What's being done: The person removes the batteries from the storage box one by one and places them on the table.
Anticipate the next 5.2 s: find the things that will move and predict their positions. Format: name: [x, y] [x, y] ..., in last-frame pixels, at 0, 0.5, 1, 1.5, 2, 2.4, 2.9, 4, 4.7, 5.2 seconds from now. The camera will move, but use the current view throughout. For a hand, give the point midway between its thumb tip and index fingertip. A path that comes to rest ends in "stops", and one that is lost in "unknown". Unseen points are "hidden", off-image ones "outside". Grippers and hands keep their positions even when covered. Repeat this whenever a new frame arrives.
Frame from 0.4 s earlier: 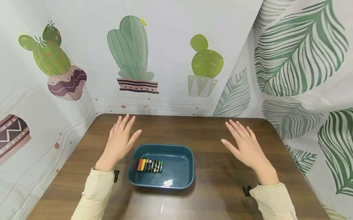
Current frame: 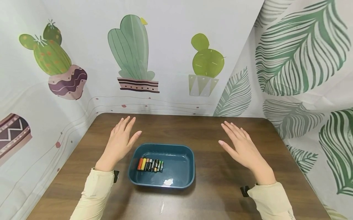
left hand: [138, 126] [137, 130] [139, 134] [140, 140] [139, 143] [139, 145] [138, 148] stops
right hand: [222, 133] [220, 135] [217, 137] [215, 139] [214, 141] [213, 142] unknown

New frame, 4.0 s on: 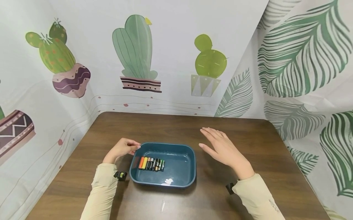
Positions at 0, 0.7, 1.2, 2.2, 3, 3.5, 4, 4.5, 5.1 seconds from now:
right hand: [201, 138] [186, 134] [169, 138] [157, 155] [161, 165] stops

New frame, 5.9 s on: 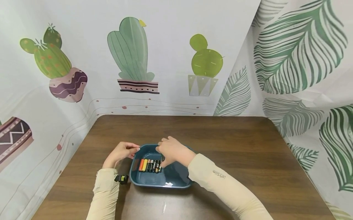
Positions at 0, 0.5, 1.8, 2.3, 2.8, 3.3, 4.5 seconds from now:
green battery: hidden [168, 153] [194, 151] [201, 151] [200, 155] stops
right hand: [160, 160] [166, 154] [194, 153] [203, 153] [201, 156] stops

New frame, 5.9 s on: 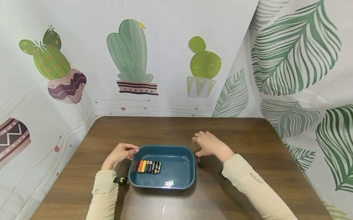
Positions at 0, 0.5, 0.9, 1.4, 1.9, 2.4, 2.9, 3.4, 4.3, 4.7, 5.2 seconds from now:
right hand: [196, 151] [193, 148] [190, 148] [181, 148] [172, 151] [165, 155] [159, 159] [158, 166] [157, 170] stops

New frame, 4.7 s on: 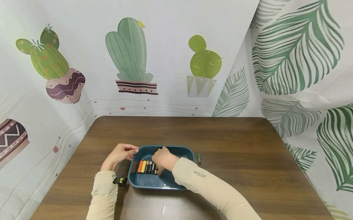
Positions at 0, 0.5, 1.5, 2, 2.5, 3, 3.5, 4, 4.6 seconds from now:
black and green battery: hidden hidden hidden [168, 161] [173, 155] [181, 152] [191, 150] [199, 152] [202, 158]
right hand: [157, 170] [159, 170] [163, 166] [167, 164] [173, 159] [182, 155] [192, 154] [200, 155] [204, 159]

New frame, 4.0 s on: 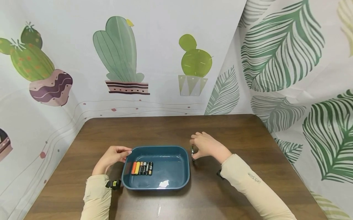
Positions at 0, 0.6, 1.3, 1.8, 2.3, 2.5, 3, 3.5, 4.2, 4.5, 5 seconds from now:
black and green battery: [192, 151] [196, 156] [196, 157] [196, 156] [196, 156] [196, 156] [196, 156] [196, 157] [196, 157] [196, 157] hidden
right hand: [194, 153] [198, 157] [197, 158] [197, 157] [197, 157] [197, 158] [198, 158] [193, 150] [179, 145] [171, 144] [157, 149]

